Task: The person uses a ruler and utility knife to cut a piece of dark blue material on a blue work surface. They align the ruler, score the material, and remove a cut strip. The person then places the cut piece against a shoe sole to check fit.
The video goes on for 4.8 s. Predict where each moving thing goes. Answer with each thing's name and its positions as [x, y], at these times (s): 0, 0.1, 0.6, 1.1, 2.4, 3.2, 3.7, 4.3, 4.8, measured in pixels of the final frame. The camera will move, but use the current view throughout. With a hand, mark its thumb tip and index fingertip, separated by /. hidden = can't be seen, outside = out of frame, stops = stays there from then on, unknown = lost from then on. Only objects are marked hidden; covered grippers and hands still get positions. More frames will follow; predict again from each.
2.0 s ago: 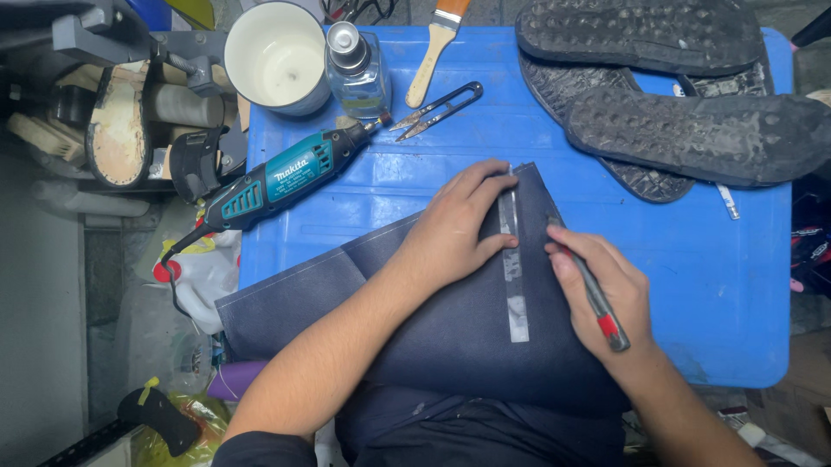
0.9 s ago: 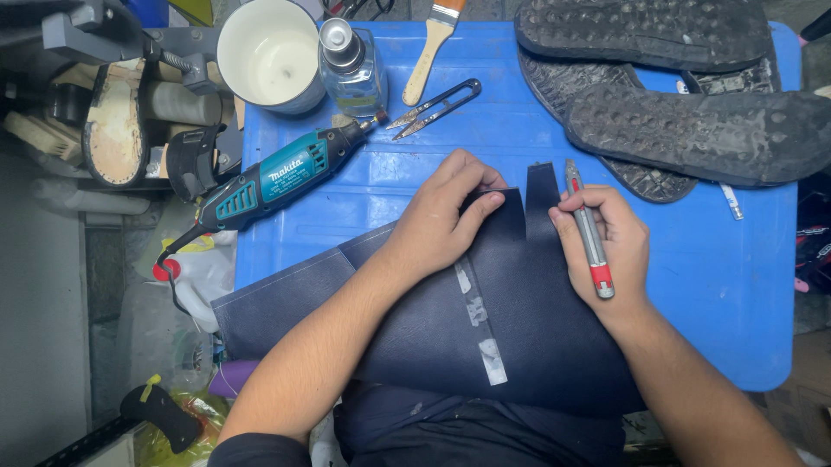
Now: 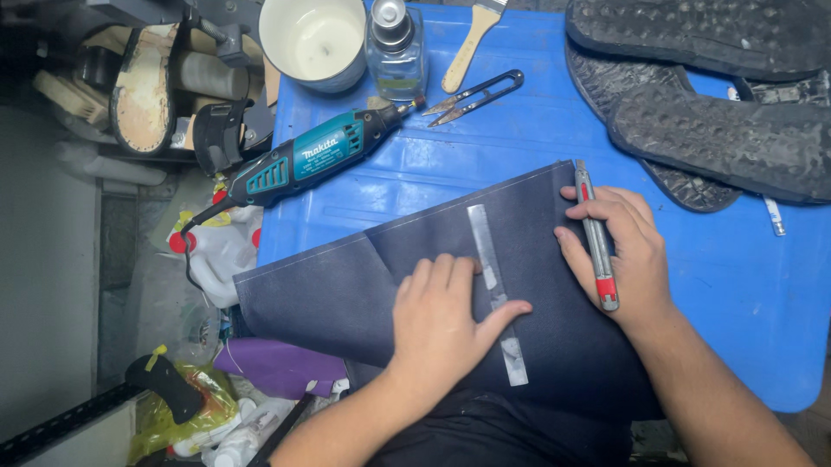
dark blue leather sheet: [461, 292] [461, 292] [461, 292] [466, 296] [465, 305] [469, 301] [458, 302] [430, 278] [428, 277]
small metal ruler: [497, 294] [501, 295] [394, 234] [431, 210] [420, 182] [420, 182] [420, 182] [420, 182] [435, 172]
gray and red utility knife: [596, 237] [594, 238] [586, 241] [579, 245] [554, 218] [598, 227] [621, 258] [642, 290] [507, 178]
left hand: [525, 305]/[476, 274] [524, 307]/[484, 269] [397, 256]/[396, 227] [430, 226]/[426, 199] [426, 251]/[423, 233] [397, 263]/[362, 225] [406, 253]/[377, 233] [360, 232]/[323, 215] [322, 254]/[281, 245]
right hand: [560, 234]/[575, 214] [559, 236]/[574, 213] [555, 234]/[565, 212] [545, 247]/[558, 221] [521, 230]/[533, 203] [566, 218]/[573, 206] [582, 260]/[598, 239] [607, 281]/[620, 264] [498, 165]/[491, 160]

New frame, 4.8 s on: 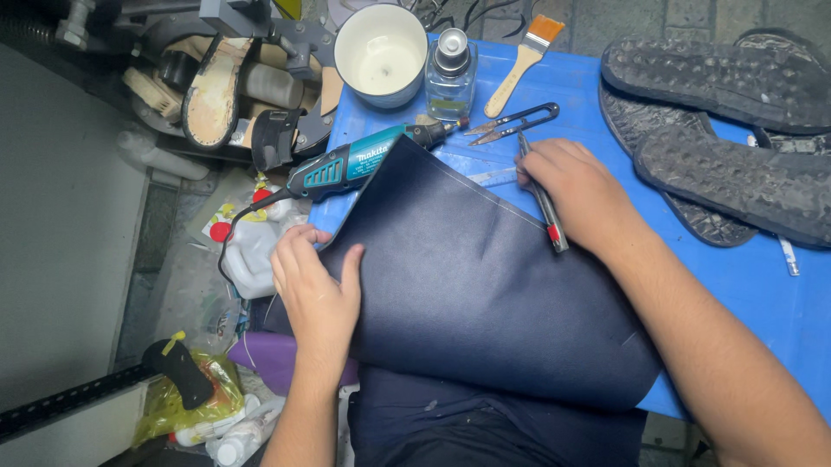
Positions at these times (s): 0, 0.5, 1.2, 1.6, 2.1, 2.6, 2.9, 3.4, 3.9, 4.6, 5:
dark blue leather sheet: [454, 283] [453, 257] [510, 237] [500, 230] [484, 228] [492, 235] [497, 235] [476, 217] stops
small metal ruler: [493, 178] [601, 195] [659, 246] [675, 233] [643, 283] [642, 290] [632, 292] [618, 274] [621, 271] [611, 277] [586, 245]
gray and red utility knife: [543, 197] [646, 251] [690, 349] [692, 348] [657, 366] [652, 314] [655, 312] [627, 294] [609, 297] [697, 296] [674, 295]
left hand: [358, 248]/[322, 235] [351, 163]/[357, 154] [538, 132]/[551, 105] [561, 282]/[553, 199] [522, 262]/[516, 184] [401, 220]/[371, 195] [397, 215]/[378, 187] [374, 194]/[368, 163] [542, 262]/[546, 225] [551, 255]/[556, 237] [551, 283]/[540, 264]
right hand: [534, 184]/[529, 178] [622, 235]/[639, 227] [652, 310]/[685, 316] [648, 313]/[674, 314] [619, 338]/[644, 334] [608, 295]/[644, 287] [608, 296]/[641, 284] [585, 283]/[621, 271] [584, 291]/[595, 279] [659, 269]/[677, 258] [632, 272]/[657, 259]

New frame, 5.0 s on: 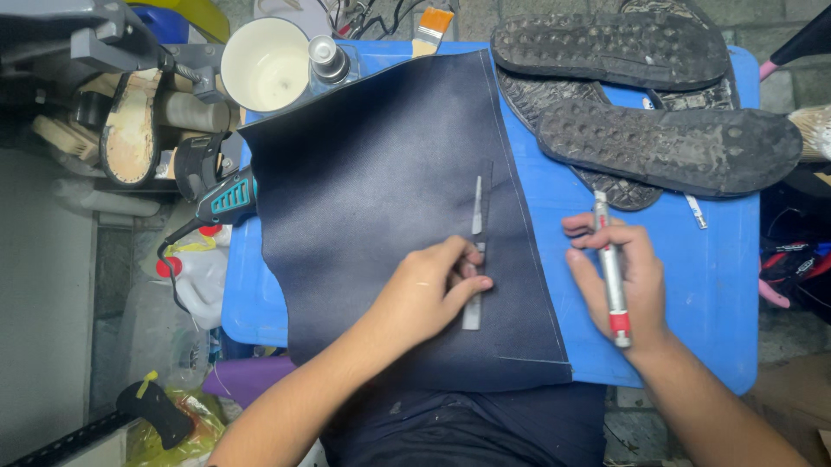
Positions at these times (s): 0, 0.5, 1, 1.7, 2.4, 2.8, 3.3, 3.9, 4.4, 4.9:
small metal ruler: [478, 249] [505, 246] [520, 252] [523, 259] stops
gray and red utility knife: [612, 271] [566, 310] [562, 270] [566, 278] [568, 278] [578, 280] [605, 283] [585, 309] stops
left hand: [488, 279]/[475, 261] [506, 263]/[489, 186] [518, 274]/[501, 191] [527, 285]/[500, 188] [528, 289]/[500, 187] unknown
right hand: [570, 254]/[590, 238] [537, 300]/[545, 285] [526, 269]/[541, 250] [533, 280]/[543, 259] [534, 281]/[546, 260] [539, 284]/[554, 261] [570, 280]/[579, 265] [547, 333]/[560, 298] stops

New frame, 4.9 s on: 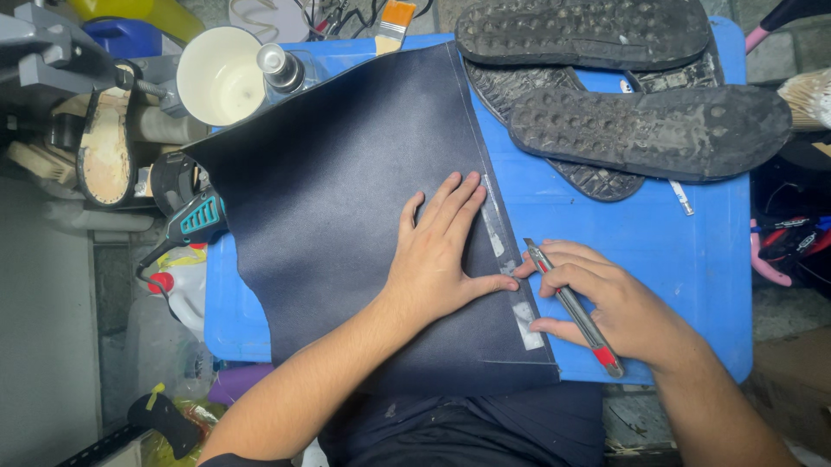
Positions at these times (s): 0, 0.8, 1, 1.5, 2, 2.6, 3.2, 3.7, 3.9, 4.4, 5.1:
gray and red utility knife: [573, 309] [569, 307] [571, 308] [615, 277] [548, 217] [538, 222] [527, 237] [537, 272] [543, 292] [559, 332] [577, 383]
left hand: [516, 295]/[476, 190] [514, 289]/[489, 213] [519, 295]/[490, 214] [525, 310]/[492, 212] [525, 312]/[488, 208] [524, 312]/[485, 206] [524, 315]/[489, 210] stops
right hand: [538, 333]/[547, 297] [536, 332]/[541, 294] [537, 332]/[540, 293] [566, 271]/[558, 254] [519, 205]/[518, 183] [512, 208]/[511, 187] [500, 217]/[502, 201] [510, 247]/[511, 231] [514, 262]/[515, 248] [525, 299]/[526, 281] [543, 348]/[542, 322]

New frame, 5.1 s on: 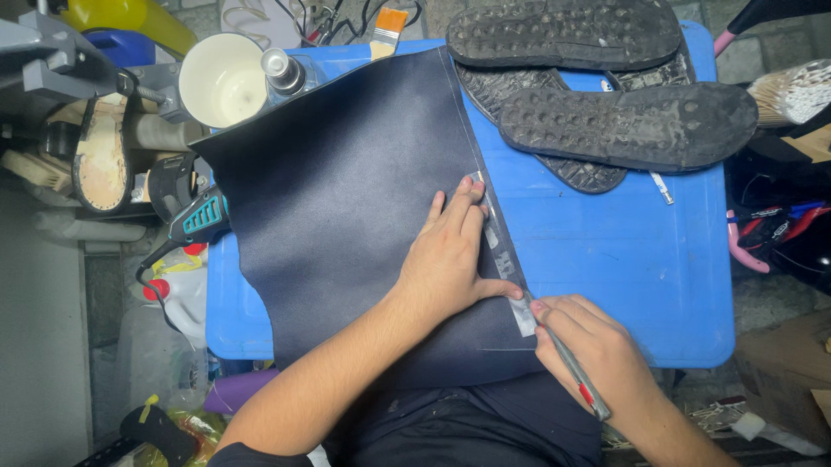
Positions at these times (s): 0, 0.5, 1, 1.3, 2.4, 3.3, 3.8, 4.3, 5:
gray and red utility knife: [571, 366] [583, 396] [566, 245] [531, 215] [528, 255] [577, 382] [557, 252] [528, 218] [597, 275]
right hand: [538, 335]/[536, 309] [550, 361]/[547, 331] [538, 233]/[535, 208] [503, 201]/[503, 180] [504, 233]/[501, 216] [543, 350]/[541, 324] [531, 236]/[531, 210] [499, 203]/[499, 183] [569, 247]/[564, 226]

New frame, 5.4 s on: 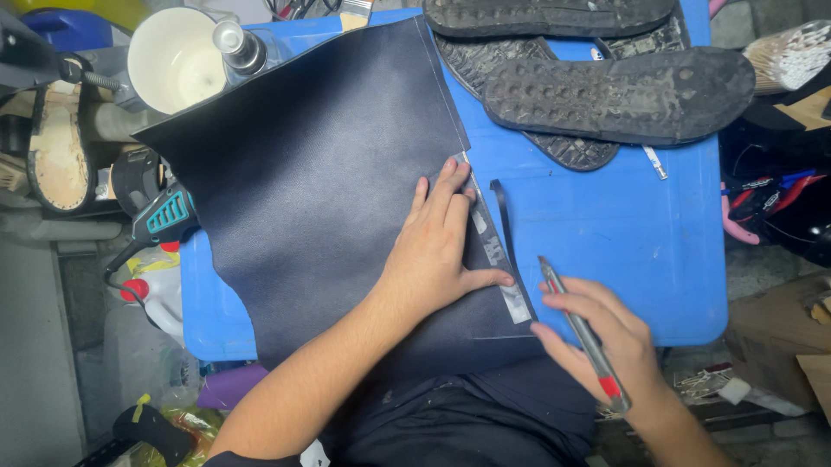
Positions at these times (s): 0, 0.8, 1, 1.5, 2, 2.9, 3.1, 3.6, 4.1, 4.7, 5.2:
dark blue leather sheet: [341, 205] [341, 205] [352, 218] [355, 239] [391, 194] [368, 178] stops
small metal ruler: [490, 239] [494, 254] [496, 257] [488, 257] [517, 227] [517, 236] stops
gray and red utility knife: [584, 335] [559, 296] [538, 281] [542, 278] [561, 236] [577, 363] [591, 353] [591, 365] [590, 370] [592, 361] [589, 361]
left hand: [510, 288]/[466, 192] [395, 230]/[347, 182] [283, 153]/[167, 111] [188, 156]/[160, 171] [226, 90]/[211, 70] [537, 292]/[517, 223] [541, 293]/[517, 223] [543, 297]/[522, 226] stops
right hand: [539, 332]/[552, 298] [527, 284]/[542, 263] [496, 274]/[526, 258] [492, 272]/[526, 257] [517, 233]/[547, 217] [539, 336]/[567, 333] [551, 325]/[580, 326] [554, 331]/[582, 335] [548, 339]/[578, 343] [550, 333]/[583, 336] [549, 329]/[581, 335]

